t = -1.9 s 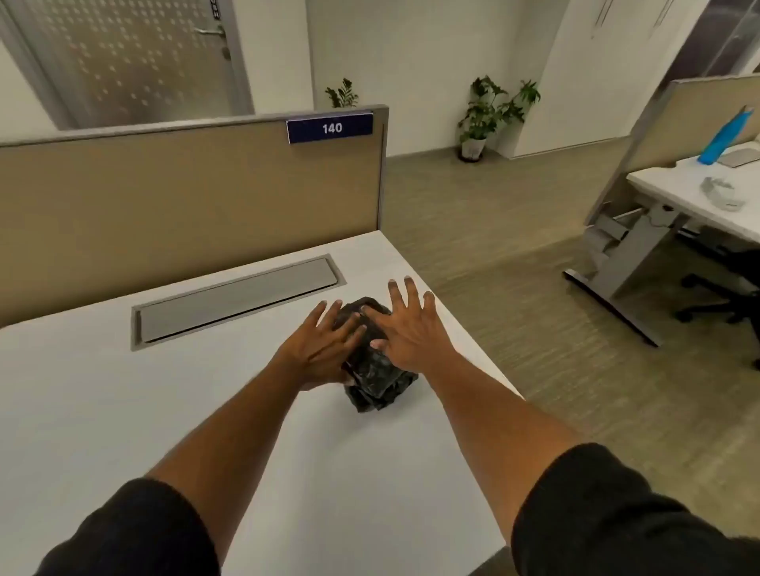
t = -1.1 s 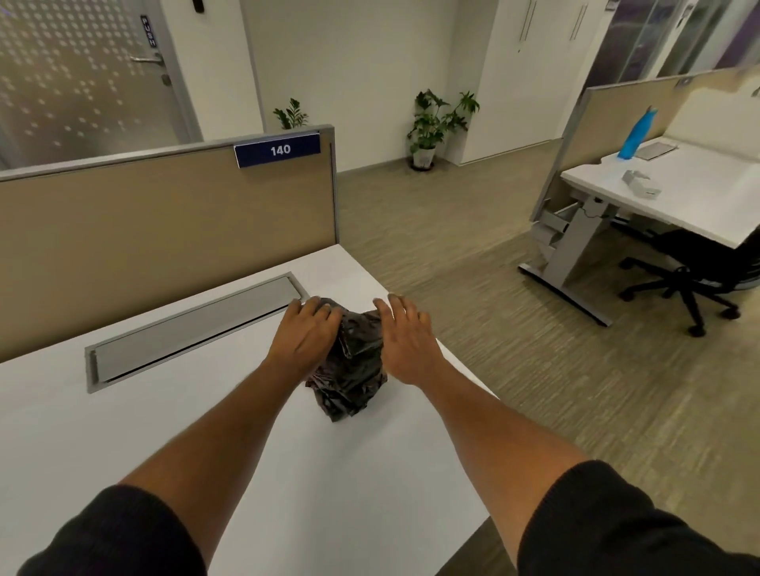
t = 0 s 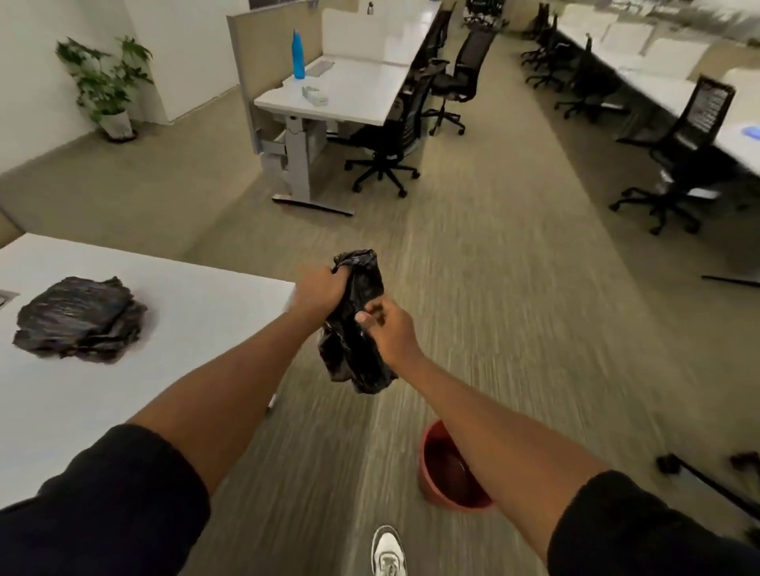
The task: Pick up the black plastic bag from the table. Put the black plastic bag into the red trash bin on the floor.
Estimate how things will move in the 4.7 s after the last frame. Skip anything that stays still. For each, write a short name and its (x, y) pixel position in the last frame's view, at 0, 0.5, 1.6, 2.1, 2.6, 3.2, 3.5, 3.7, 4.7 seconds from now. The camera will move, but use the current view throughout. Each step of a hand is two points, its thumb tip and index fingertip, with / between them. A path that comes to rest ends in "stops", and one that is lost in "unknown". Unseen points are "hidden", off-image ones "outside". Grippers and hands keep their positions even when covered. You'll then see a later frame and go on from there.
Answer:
black plastic bag: (355, 323) (439, 379) (523, 422) (521, 420) (496, 419) (511, 443) (510, 432) (509, 437) (475, 439)
left hand: (346, 264)/(338, 291) (442, 318)/(422, 341) (539, 424)/(524, 420) (494, 396)/(501, 404) (509, 403)/(510, 406) (492, 397)/(492, 398) (497, 389)/(492, 400) (508, 420)/(489, 416) (465, 405)/(460, 405)
right hand: (354, 314)/(364, 315) (499, 368)/(495, 368) (542, 396)/(515, 403) (532, 389)/(536, 406) (497, 422)/(512, 423) (546, 421)/(541, 429) (537, 419)/(544, 430) (535, 429)/(537, 431) (504, 421)/(511, 429)

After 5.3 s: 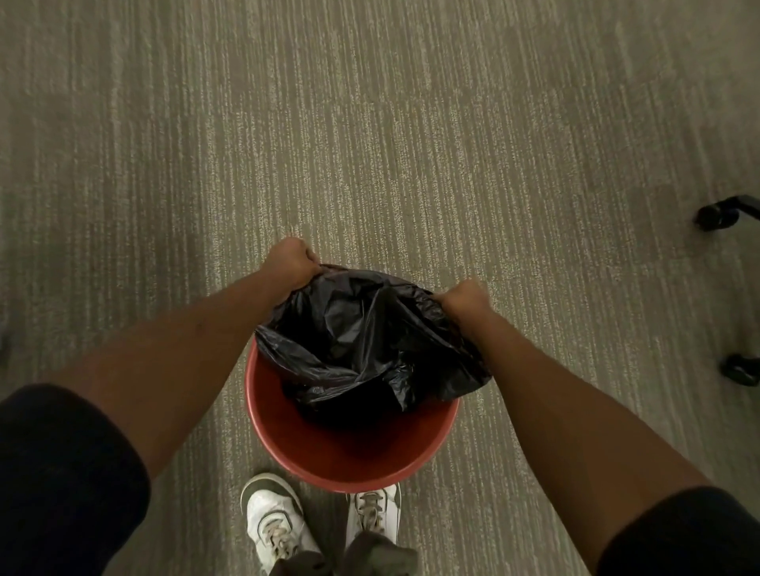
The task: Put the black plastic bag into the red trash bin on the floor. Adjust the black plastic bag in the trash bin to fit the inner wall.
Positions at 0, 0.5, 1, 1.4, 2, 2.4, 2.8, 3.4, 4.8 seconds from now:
black plastic bag: (366, 344) (364, 347) (363, 356) (356, 373) (354, 384) (349, 377) (352, 386) (350, 374) (353, 375)
red trash bin: (354, 387) (354, 387) (354, 387) (354, 387) (354, 387) (354, 387) (354, 387) (354, 387) (339, 380)
left hand: (329, 273)/(317, 275) (296, 274)/(256, 295) (276, 363)/(284, 369) (262, 379)/(281, 365) (254, 412)/(253, 420) (254, 450)/(258, 429) (251, 451)/(264, 437) (251, 407)/(264, 403) (255, 319)/(264, 335)
right hand: (425, 300)/(446, 307) (444, 304)/(457, 332) (439, 412)/(455, 431) (460, 461)/(453, 449) (438, 467)/(422, 449) (424, 471)/(415, 459) (409, 494)/(405, 492) (395, 477)/(390, 463) (322, 342)/(317, 328)

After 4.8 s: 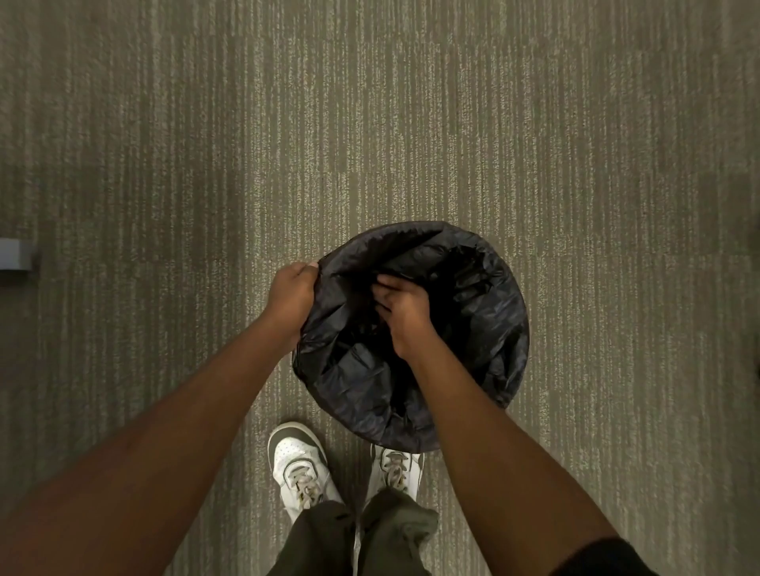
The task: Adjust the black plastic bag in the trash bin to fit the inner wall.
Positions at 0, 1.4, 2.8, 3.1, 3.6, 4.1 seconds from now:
black plastic bag: (411, 334) (417, 332) (405, 339) (328, 345) (67, 383) outside
red trash bin: (411, 336) (417, 334) (408, 334) (338, 340) (71, 384) outside
left hand: (315, 263)/(324, 281) (293, 286)/(291, 286) (315, 365)/(296, 361) (245, 391)/(227, 389) (17, 468)/outside outside
right hand: (379, 296)/(373, 282) (398, 365)/(394, 356) (504, 313)/(505, 297) (424, 291)/(425, 283) (121, 275)/(132, 266) outside

